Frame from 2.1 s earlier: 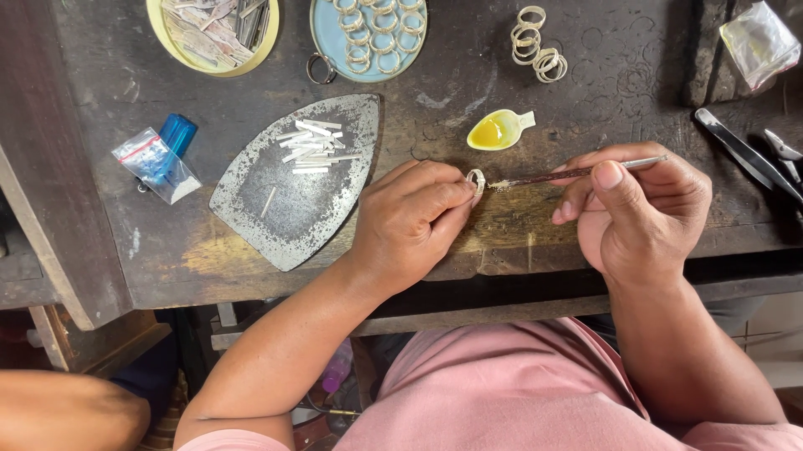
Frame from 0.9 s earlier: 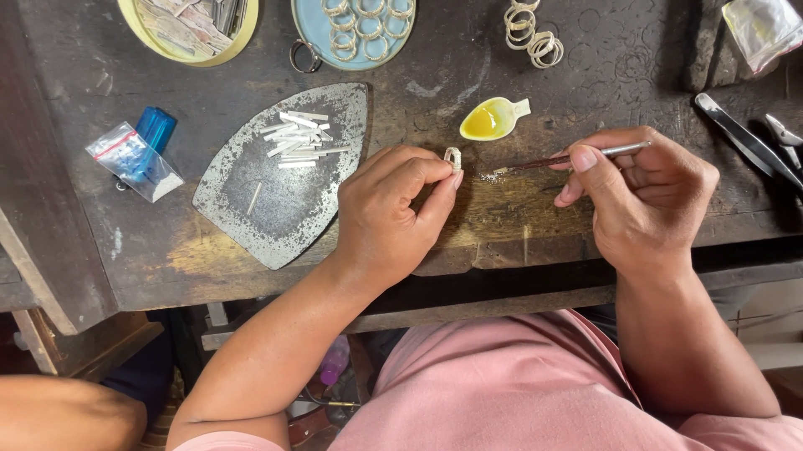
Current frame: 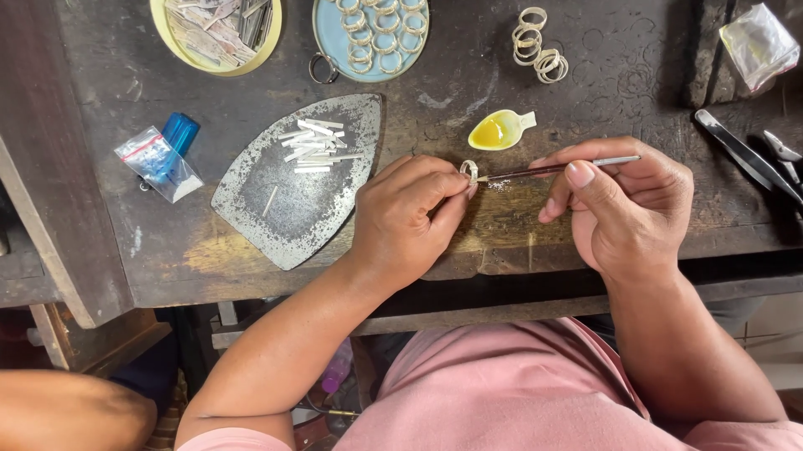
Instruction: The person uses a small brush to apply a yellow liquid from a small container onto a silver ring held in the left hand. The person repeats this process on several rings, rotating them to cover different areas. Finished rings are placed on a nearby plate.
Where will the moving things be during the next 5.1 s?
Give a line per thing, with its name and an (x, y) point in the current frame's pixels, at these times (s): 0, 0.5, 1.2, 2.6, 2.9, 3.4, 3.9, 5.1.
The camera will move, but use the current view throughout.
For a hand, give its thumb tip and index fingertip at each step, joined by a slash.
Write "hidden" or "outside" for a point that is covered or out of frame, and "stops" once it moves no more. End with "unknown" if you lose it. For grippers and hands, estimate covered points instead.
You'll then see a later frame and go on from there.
silver ring: (469, 172) (469, 173) (479, 180) (483, 188) (483, 188) (484, 187) (480, 182) (468, 179)
small thin brush: (560, 169) (560, 170) (581, 167) (561, 176) (561, 176) (562, 177) (581, 168) (572, 177)
right hand: (573, 168)/(559, 162) (573, 169)/(560, 164) (605, 162)/(584, 164) (578, 175)/(563, 167) (578, 176)/(563, 168) (580, 179)/(565, 168) (609, 168)/(592, 161) (598, 174)/(584, 171)

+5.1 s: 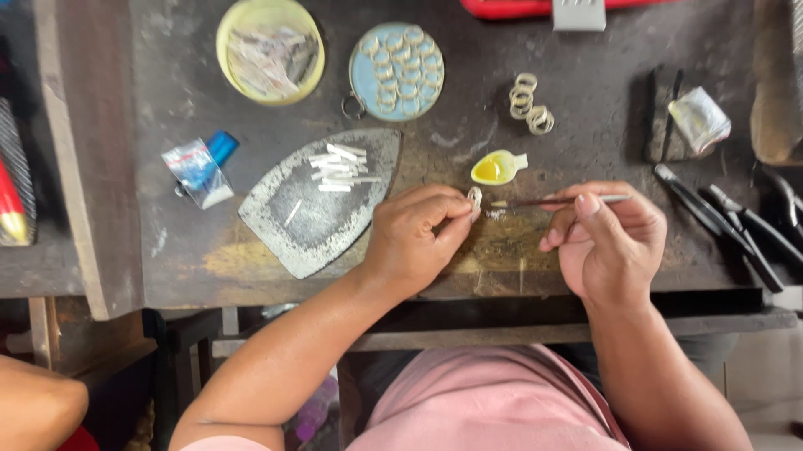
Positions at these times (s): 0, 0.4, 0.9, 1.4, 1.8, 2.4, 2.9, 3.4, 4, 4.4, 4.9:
silver ring: (474, 198) (476, 194) (487, 201) (496, 200) (504, 204) (526, 205) (511, 207) (499, 218) (478, 196) stops
small thin brush: (560, 202) (621, 184) (562, 186) (555, 192) (555, 188) (572, 193) (557, 203) (537, 213) (588, 150) (582, 168) (563, 165)
left hand: (476, 206)/(468, 215) (477, 208)/(476, 206) (488, 218)/(480, 205) (499, 217)/(490, 204) (513, 220)/(500, 204) (496, 209)/(500, 180) (497, 206)/(501, 179) (496, 217)/(500, 190) (474, 193)/(484, 178) (478, 195)/(486, 184) (477, 193)/(488, 184)
right hand: (581, 199)/(569, 198) (649, 180)/(621, 172) (549, 181)/(525, 189) (518, 205)/(507, 200) (512, 207)/(511, 203) (529, 194)/(523, 190) (516, 191)/(506, 190) (504, 206)/(490, 203) (597, 142)/(563, 131) (598, 174)/(583, 158) (572, 158)/(570, 165)

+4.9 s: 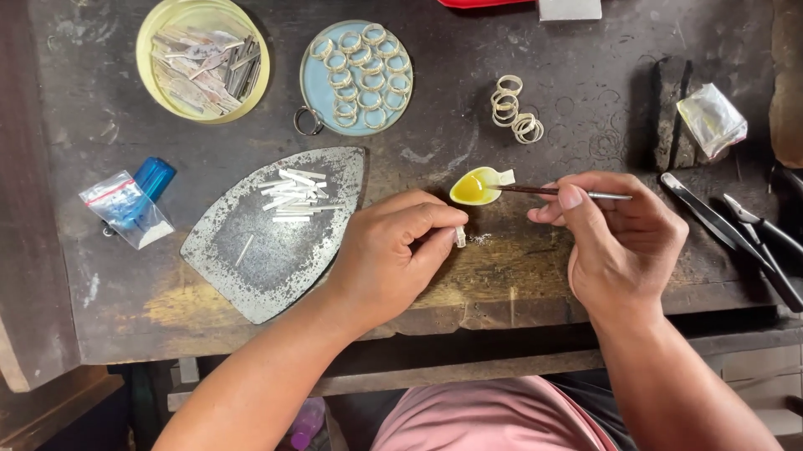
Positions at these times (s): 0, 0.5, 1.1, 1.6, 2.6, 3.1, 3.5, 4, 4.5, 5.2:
small thin brush: (555, 192) (552, 190) (564, 193) (555, 233) (548, 232) (548, 232) (560, 191) (555, 189) (575, 204) (546, 231)
right hand: (565, 185)/(563, 190) (560, 184)/(559, 187) (573, 191)/(574, 190) (571, 233)/(560, 226) (561, 236)/(553, 223) (561, 233)/(555, 223) (570, 188)/(569, 185) (564, 188)/(563, 185) (583, 200)/(577, 200) (558, 231)/(548, 224)

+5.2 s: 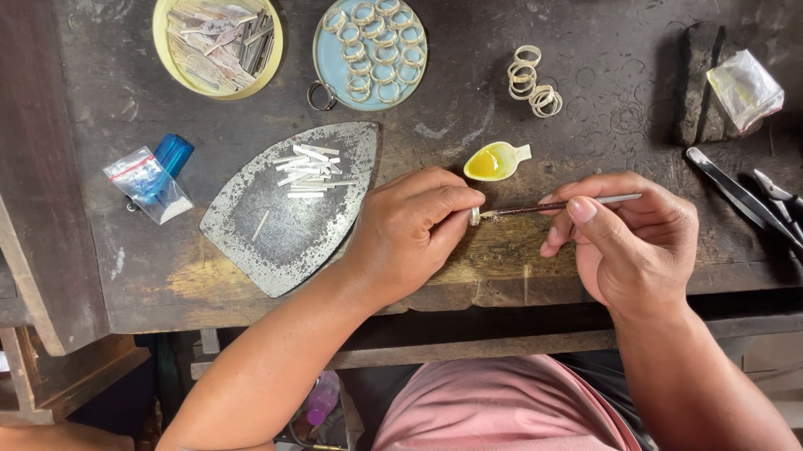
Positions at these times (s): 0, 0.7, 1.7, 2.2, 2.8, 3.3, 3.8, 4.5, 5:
small thin brush: (561, 205) (561, 205) (581, 202) (587, 199) (622, 200) hidden hidden hidden hidden
left hand: (469, 202)/(481, 200) (470, 203)/(482, 198) (466, 201)/(478, 193) (467, 199)/(472, 193) (464, 197)/(469, 190) stops
right hand: (573, 204)/(563, 198) (574, 203)/(565, 199) (597, 202)/(591, 198) (598, 185)/(594, 193) (657, 184)/(629, 190) (576, 265)/(537, 260) (546, 268)/(535, 269) (551, 272)/(537, 272) (547, 273)/(529, 273)

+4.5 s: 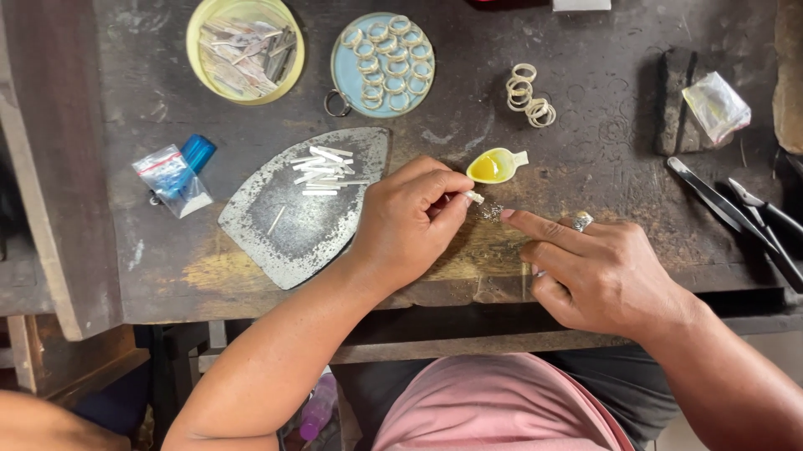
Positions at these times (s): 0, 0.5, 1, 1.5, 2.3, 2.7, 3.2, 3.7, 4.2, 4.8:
silver ring: (474, 197) (475, 196) (476, 194) (475, 196) (475, 194) (494, 207) (482, 219) stops
small thin brush: hidden hidden hidden hidden (587, 202) (607, 171) (578, 184) (571, 186) stops
left hand: (462, 194)/(472, 186) (463, 192)/(470, 185) (465, 192)/(471, 185) (465, 194)/(472, 187) (470, 192)/(473, 181) (487, 202)/(495, 198) (477, 213)/(483, 209) stops
right hand: (549, 260)/(536, 261) (545, 260)/(529, 261) (546, 258)/(526, 257) (528, 245)/(508, 238) (604, 212)/(556, 179) (635, 153)/(589, 164) (576, 181)/(580, 180) (569, 182)/(572, 182) (569, 184)/(572, 180) (564, 187)/(568, 184)

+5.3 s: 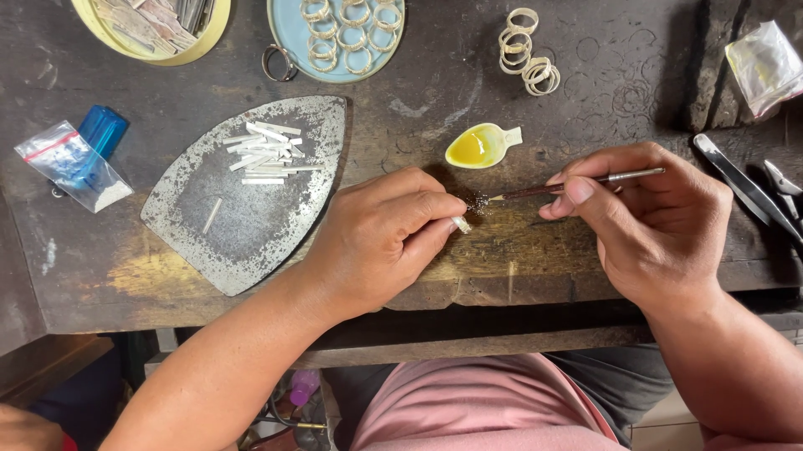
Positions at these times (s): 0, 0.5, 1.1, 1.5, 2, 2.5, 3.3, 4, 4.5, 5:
small thin brush: (575, 185) (583, 184) (555, 217) (553, 214) (554, 218) (557, 221) (568, 214) stops
left hand: (455, 212)/(463, 209) (453, 214)/(464, 211) (450, 225)/(466, 226) (451, 224)/(468, 225) (453, 223)/(470, 225) (454, 224)/(470, 225) (475, 238)/(464, 231) stops
right hand: (568, 183)/(575, 178) (582, 177)/(583, 175) (574, 216)/(561, 213) (561, 214)/(558, 218) (561, 222)/(556, 206) (563, 233)/(564, 203) (578, 218)/(571, 205) stops

